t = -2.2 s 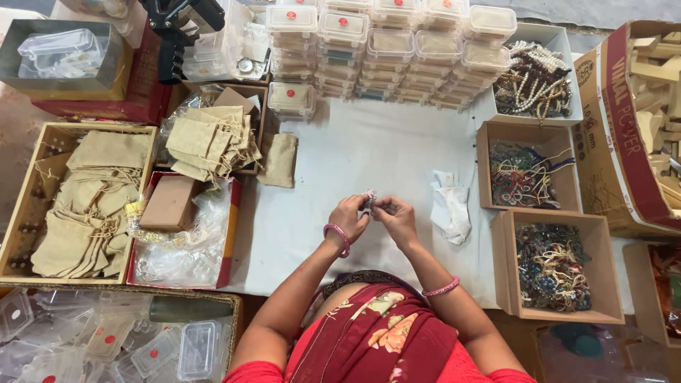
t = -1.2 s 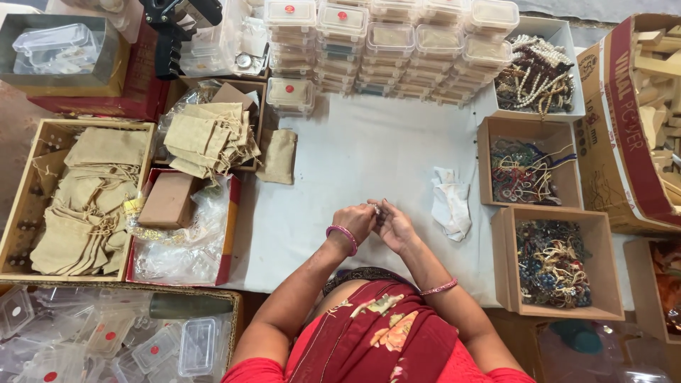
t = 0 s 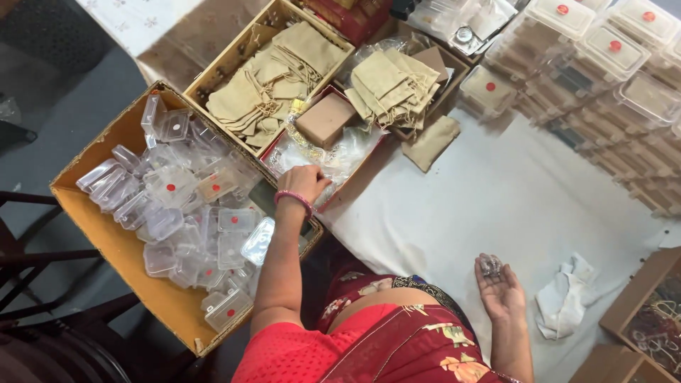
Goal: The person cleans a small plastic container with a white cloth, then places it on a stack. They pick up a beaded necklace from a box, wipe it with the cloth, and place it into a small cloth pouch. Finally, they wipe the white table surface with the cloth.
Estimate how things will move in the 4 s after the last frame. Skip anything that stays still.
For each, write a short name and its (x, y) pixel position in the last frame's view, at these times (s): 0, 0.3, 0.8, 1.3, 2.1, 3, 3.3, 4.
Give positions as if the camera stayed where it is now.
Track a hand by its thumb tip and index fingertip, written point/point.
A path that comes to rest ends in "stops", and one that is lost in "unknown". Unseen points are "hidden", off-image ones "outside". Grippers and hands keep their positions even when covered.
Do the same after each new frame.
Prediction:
beaded necklace: (490, 266) (484, 262) (494, 268) (494, 269) (471, 255) (471, 265) (469, 257) (486, 240)
small clear plastic bag: hidden hidden hidden (320, 176) (469, 240) (465, 254) (466, 249) (486, 240)
left hand: (329, 181)/(322, 180) (325, 187)/(317, 175) (314, 182)/(318, 174) (329, 180)/(319, 177) (468, 249)/(471, 235) (448, 290)/(507, 237) (466, 271)/(493, 248) (490, 258)/(495, 236)
right hand: (508, 266)/(494, 258) (501, 262)/(488, 254) (509, 268)/(498, 260) (509, 268)/(497, 260) (479, 248)/(473, 242) (473, 259)/(471, 251) (475, 254)/(474, 247) (486, 244)/(497, 235)

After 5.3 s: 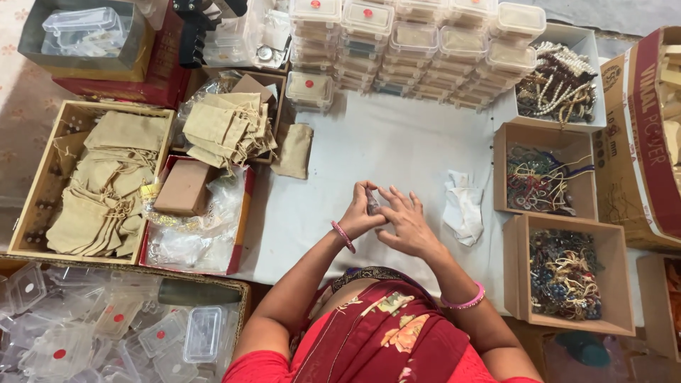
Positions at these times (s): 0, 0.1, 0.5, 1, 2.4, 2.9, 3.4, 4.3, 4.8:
small clear plastic bag: (373, 200) (375, 199) (378, 206) (398, 193) (398, 210) (383, 205) hidden hidden hidden
beige drawstring cloth pouch: hidden hidden hidden hidden (366, 190) (369, 187) (376, 191) (380, 191) (384, 188)
left hand: (386, 217)/(373, 186) (380, 214)/(375, 191) (370, 197)/(372, 198) (295, 145)/(288, 138) (362, 200)/(361, 194) (370, 206)/(375, 195) (379, 220)/(386, 207) (372, 209)/(370, 200) (373, 209)/(371, 198)
right hand: (380, 234)/(378, 216) (379, 222)/(379, 213) (388, 211)/(386, 205) (408, 204)/(408, 196) (405, 221)/(408, 216) (383, 213)/(381, 207) (389, 212)/(396, 204) (385, 213)/(382, 211) (384, 199)/(382, 198)

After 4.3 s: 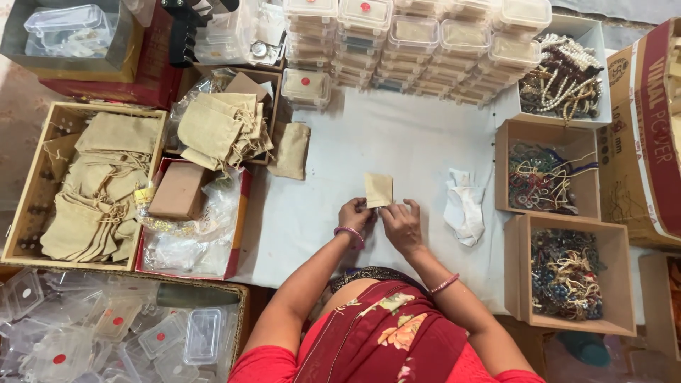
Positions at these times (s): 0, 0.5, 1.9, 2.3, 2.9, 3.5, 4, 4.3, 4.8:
left hand: (370, 209)/(368, 200) (371, 209)/(370, 198) (378, 200)/(377, 205) (363, 180)/(366, 194) (372, 208)/(375, 201) (371, 210)/(379, 195) stops
right hand: (383, 213)/(381, 211) (382, 199)/(381, 198) (394, 202)/(392, 192) (399, 200)/(396, 196) (395, 212)/(392, 208) (380, 222)/(376, 216) (377, 222)/(377, 209) (383, 218)/(380, 205) (384, 216)/(378, 211)

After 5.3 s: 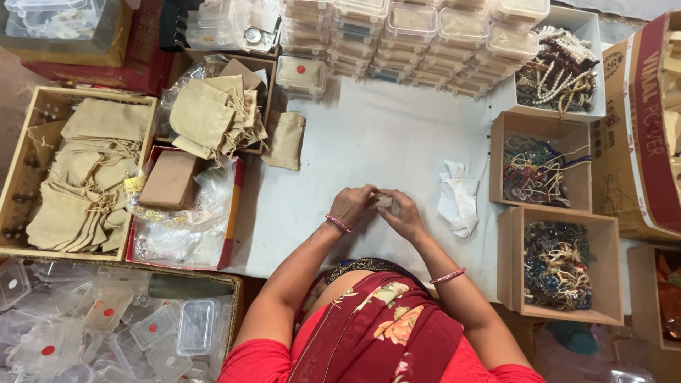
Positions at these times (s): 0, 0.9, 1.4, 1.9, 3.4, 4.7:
beige drawstring cloth pouch: (382, 198) (385, 202) (384, 205) (436, 180) (452, 182) (453, 179)
left hand: (376, 201)/(374, 194) (382, 206)/(375, 198) (388, 210)/(377, 207) (377, 212)/(372, 190) (328, 210)/(321, 196) (211, 336)/(150, 338)
right hand: (379, 208)/(380, 192) (382, 213)/(388, 201) (382, 220)/(377, 194) (441, 192)/(441, 170) (466, 210)/(458, 186) (463, 181)/(471, 179)

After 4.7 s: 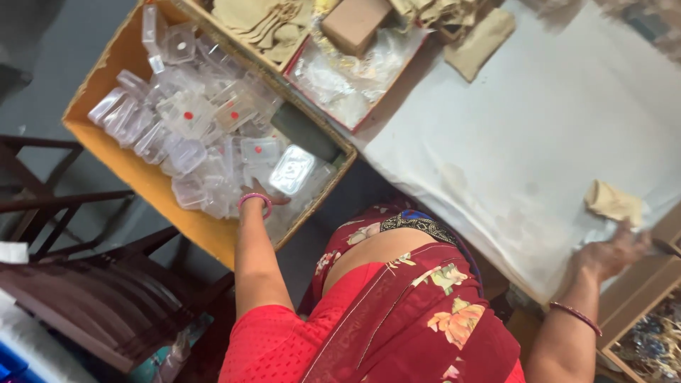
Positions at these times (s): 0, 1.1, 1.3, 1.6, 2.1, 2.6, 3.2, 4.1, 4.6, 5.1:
white wiping cloth: (598, 232) (598, 232) (598, 232) (598, 232) (598, 232) (598, 232) (598, 232) (598, 232) (598, 232) (563, 171)
clear plastic container with red dot: hidden hidden (254, 207) (296, 186) (419, 205) (423, 204) (426, 205) (424, 204) (483, 176) (518, 150)
left hand: (286, 199)/(245, 172) (263, 211)/(250, 211) (260, 192)/(247, 192) (308, 166)/(295, 151) (436, 202)/(423, 184) (439, 196)/(423, 190) (443, 197)/(427, 189) (444, 196)/(431, 185) (492, 162)/(470, 164) (510, 162)/(496, 125)
right hand: (631, 223)/(643, 226) (556, 274)/(580, 268) (554, 278)/(576, 271) (558, 279)/(581, 273) (564, 276)/(587, 270) (564, 274)/(587, 269) (565, 274)/(587, 269) (564, 275)/(586, 269) (562, 278)/(583, 273) (558, 205)/(562, 193)

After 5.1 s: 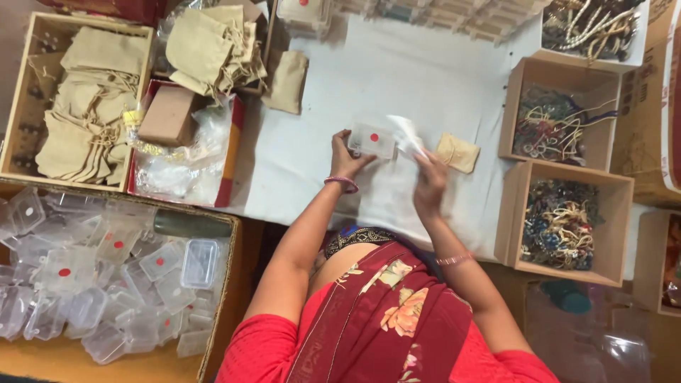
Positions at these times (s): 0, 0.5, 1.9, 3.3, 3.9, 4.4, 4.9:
white wiping cloth: (409, 138) (374, 125) (380, 134) (379, 121) (369, 123) (373, 146) (375, 132)
clear plastic container with red dot: (373, 139) (369, 142) (373, 147) (373, 135) (387, 141) (387, 145) (376, 150)
left hand: (373, 151)/(348, 130) (366, 170)/(351, 129) (365, 165)/(350, 114) (368, 161)/(357, 117) (364, 164)/(356, 118) stops
right hand: (421, 165)/(417, 154) (374, 159)/(375, 136) (363, 153)/(368, 130) (365, 158)/(371, 129) (358, 156)/(363, 137) (363, 173)/(363, 152) (387, 151)/(380, 140)

